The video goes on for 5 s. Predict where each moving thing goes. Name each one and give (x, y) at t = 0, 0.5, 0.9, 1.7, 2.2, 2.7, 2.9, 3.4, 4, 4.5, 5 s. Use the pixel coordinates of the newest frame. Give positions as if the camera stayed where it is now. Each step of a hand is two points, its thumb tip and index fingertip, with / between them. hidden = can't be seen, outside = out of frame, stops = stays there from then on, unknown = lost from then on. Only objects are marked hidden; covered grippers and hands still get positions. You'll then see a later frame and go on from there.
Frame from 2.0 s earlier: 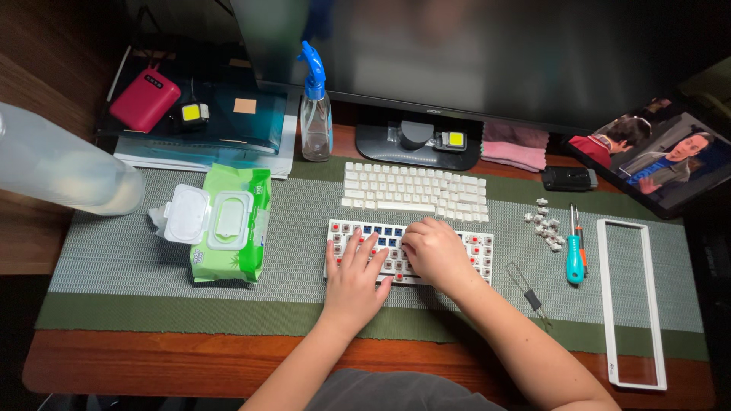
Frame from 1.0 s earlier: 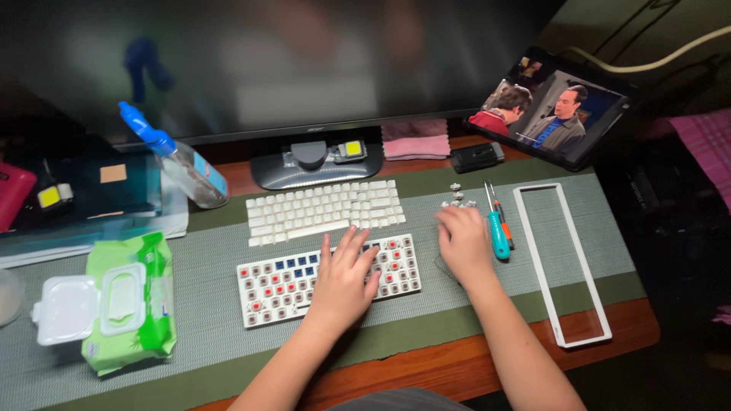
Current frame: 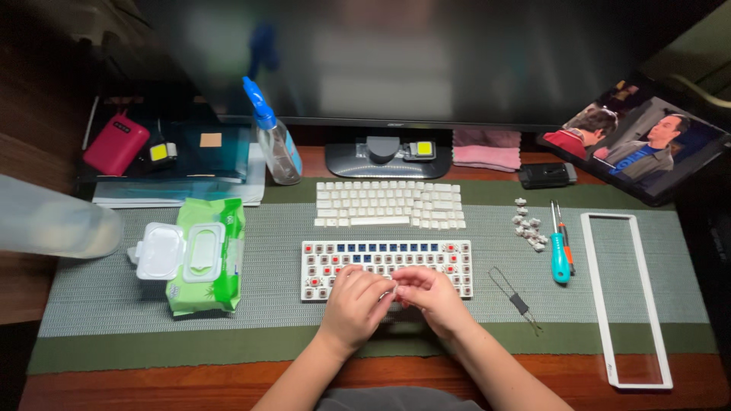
white keyboard switch: (394, 290) hidden hidden hidden hidden hidden hidden hidden hidden (365, 258) (365, 258)
white keyboard switch: hidden hidden hidden hidden hidden hidden hidden hidden hidden (433, 277) (369, 292)
left hand: (392, 294)/(391, 284) (359, 282)/(348, 261) (359, 280)/(349, 262) (360, 280)/(352, 263) (359, 279)/(352, 262) (359, 280)/(352, 263) (360, 281)/(352, 263) (412, 276)/(412, 258) (434, 271)/(436, 256) (426, 288)/(430, 267) (367, 297)/(360, 276)
right hand: (402, 291)/(395, 280) (375, 266)/(375, 257) (367, 262)/(368, 258) (371, 260)/(369, 259) (368, 261)/(368, 257) (369, 262)/(369, 258) (368, 261)/(368, 258) (479, 249)/(479, 241) (513, 236)/(511, 228) (435, 282)/(434, 265) (379, 290)/(377, 287)

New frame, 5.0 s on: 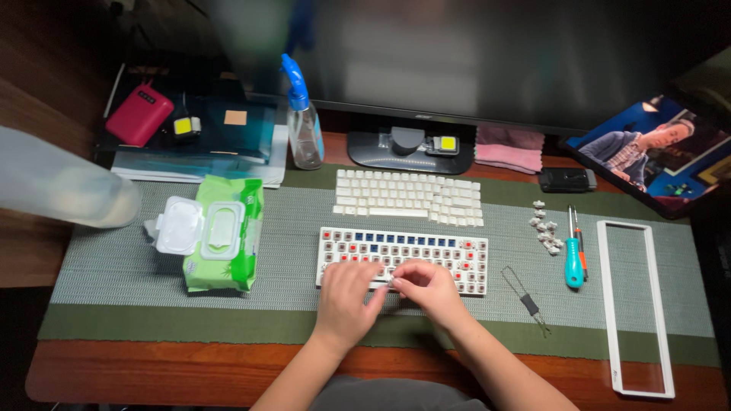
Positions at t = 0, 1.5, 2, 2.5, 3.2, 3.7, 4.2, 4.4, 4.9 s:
white keyboard switch: (389, 282) hidden hidden hidden (369, 249) stops
white keyboard switch: hidden hidden hidden hidden (440, 264) (462, 235) hidden hidden hidden
left hand: (385, 288)/(380, 266) (381, 283)/(369, 248) (442, 265)/(445, 237) (442, 261)/(444, 234) (436, 270)/(438, 255) (440, 279)/(431, 231) (433, 296)/(426, 240) stops
right hand: (395, 282)/(393, 278) (395, 258)/(394, 247) (516, 238)/(519, 230) (534, 225)/(537, 222) (443, 264)/(445, 253) (463, 244)/(463, 237) (445, 248)/(447, 243) (445, 248)/(445, 243) (451, 246)/(448, 240)

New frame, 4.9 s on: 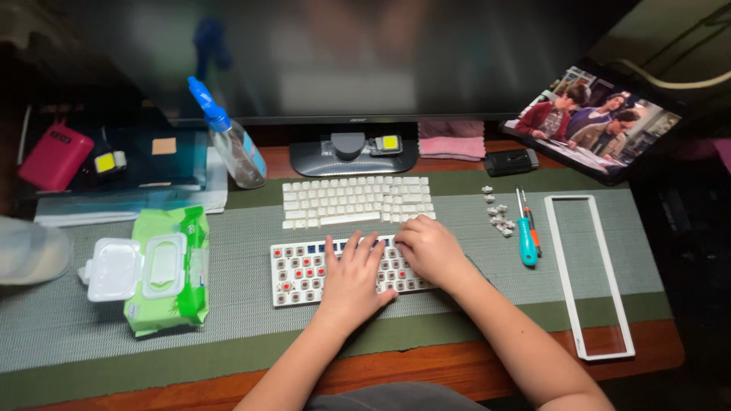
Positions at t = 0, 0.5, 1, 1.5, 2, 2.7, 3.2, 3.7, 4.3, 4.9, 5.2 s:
white keyboard switch: hidden hidden (462, 238) (411, 271) (418, 251) hidden hidden hidden hidden (394, 244) (394, 244)
white keyboard switch: hidden hidden hidden hidden hidden hidden hidden hidden (466, 220) (393, 277) (399, 263)
left hand: (393, 296)/(379, 242) (400, 278)/(385, 241) (407, 276)/(403, 244) (411, 277)/(410, 264) (398, 279)/(389, 247) (399, 296)/(382, 243) (400, 285)/(380, 239) (396, 275)/(384, 238) (400, 276)/(394, 243) (388, 282)/(391, 269) (389, 288)/(373, 250)
right hand: (402, 245)/(399, 240) (490, 229)/(496, 218) (465, 244)/(463, 234) (418, 280)/(413, 265) (417, 256)/(417, 246) (411, 246)/(410, 242) (462, 228)/(462, 217) (483, 215)/(481, 205) (463, 228)/(466, 211) (401, 274)/(390, 270) (402, 268)/(401, 259)

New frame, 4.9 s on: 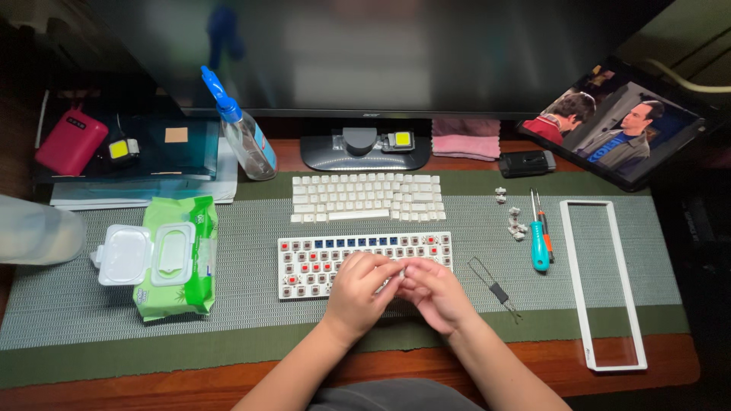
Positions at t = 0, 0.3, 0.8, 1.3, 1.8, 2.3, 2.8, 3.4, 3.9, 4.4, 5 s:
white keyboard switch: (402, 274) (408, 259) hidden hidden hidden hidden hidden (395, 242) stops
white keyboard switch: hidden hidden hidden hidden hidden hidden (487, 233) (392, 272) (387, 275) hidden hidden
left hand: (397, 279)/(400, 265) (397, 284)/(383, 245) (393, 295)/(372, 244) (394, 295)/(373, 244) (391, 288)/(371, 242) (409, 277)/(394, 238) (407, 277)/(399, 240) (390, 282)/(388, 266) (381, 279)/(382, 269) (385, 289)/(366, 244) (385, 291)/(365, 244)
right hand: (410, 271)/(399, 266) (411, 265)/(410, 256) (396, 246)/(395, 240) (396, 245)/(397, 245) (405, 245)/(402, 233) (507, 235)/(511, 226) (489, 236)/(489, 224) (402, 271)/(394, 265) (397, 272)/(385, 271) (394, 245)/(396, 238) (386, 246)/(387, 245)

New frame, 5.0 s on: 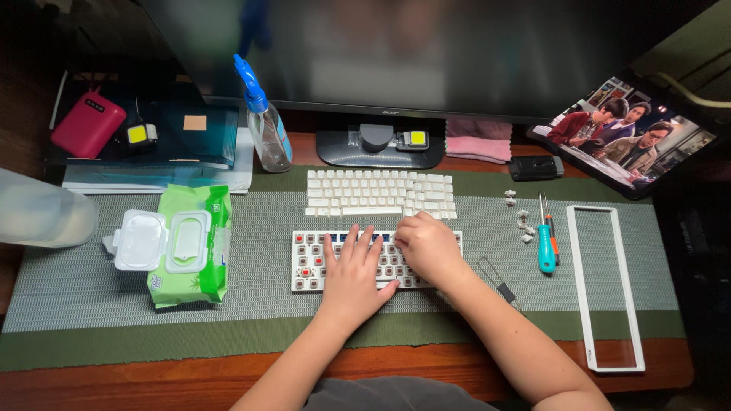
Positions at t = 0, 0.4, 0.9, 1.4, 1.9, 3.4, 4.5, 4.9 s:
white keyboard switch: (527, 239) (527, 239) (514, 238) (502, 238) (413, 267) hidden hidden hidden
white keyboard switch: hidden hidden hidden hidden (523, 223) (523, 223) (490, 231) (479, 233)
left hand: (395, 285)/(377, 238) (396, 280)/(378, 237) (424, 278)/(418, 242) (423, 277)/(422, 246) (405, 277)/(409, 262) (384, 283)/(375, 244) (421, 270)/(423, 241) (426, 268)/(427, 247)
right hand: (398, 241)/(399, 239) (405, 245)/(403, 235) (513, 242)/(515, 233) (498, 243)/(504, 225) (414, 274)/(417, 249) (390, 242)/(390, 238) (513, 228)/(519, 217) (481, 235)/(478, 226)

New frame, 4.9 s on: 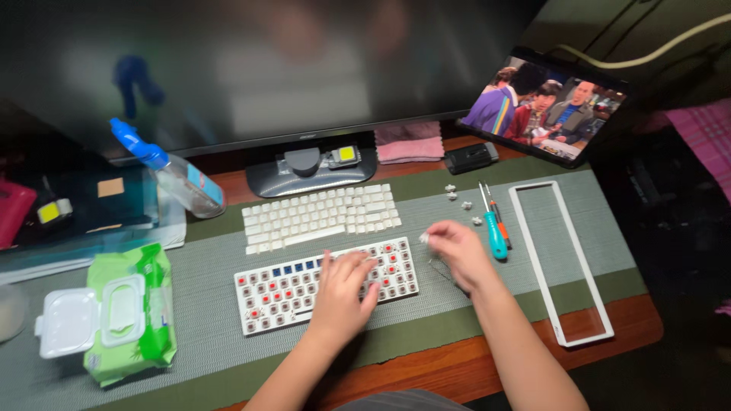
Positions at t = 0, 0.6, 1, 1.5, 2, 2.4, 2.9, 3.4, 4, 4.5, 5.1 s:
white keyboard switch: (425, 237) (349, 280) (332, 268) hidden hidden hidden hidden hidden (314, 270) hidden hidden
white keyboard switch: (476, 220) (476, 220) (476, 220) (476, 220) (476, 220) (476, 220) (433, 246) (384, 276) (330, 295) (317, 267) hidden
left hand: (377, 284)/(373, 262) (348, 287)/(343, 277) (331, 298)/(306, 267) (336, 304)/(304, 264) (339, 300)/(306, 263) (379, 289)/(368, 254) (389, 284)/(383, 250) (379, 289)/(378, 271) (323, 301)/(320, 289) (329, 306)/(295, 270) (328, 306)/(297, 272)
right hand: (430, 237)/(427, 229) (365, 284)/(358, 273) (342, 269)/(342, 260) (325, 267)/(325, 264) (327, 266)/(326, 262) (435, 242)/(434, 232) (473, 226)/(474, 216) (392, 276)/(390, 266) (338, 290)/(331, 289) (318, 271)/(317, 266) (317, 269)/(321, 267)

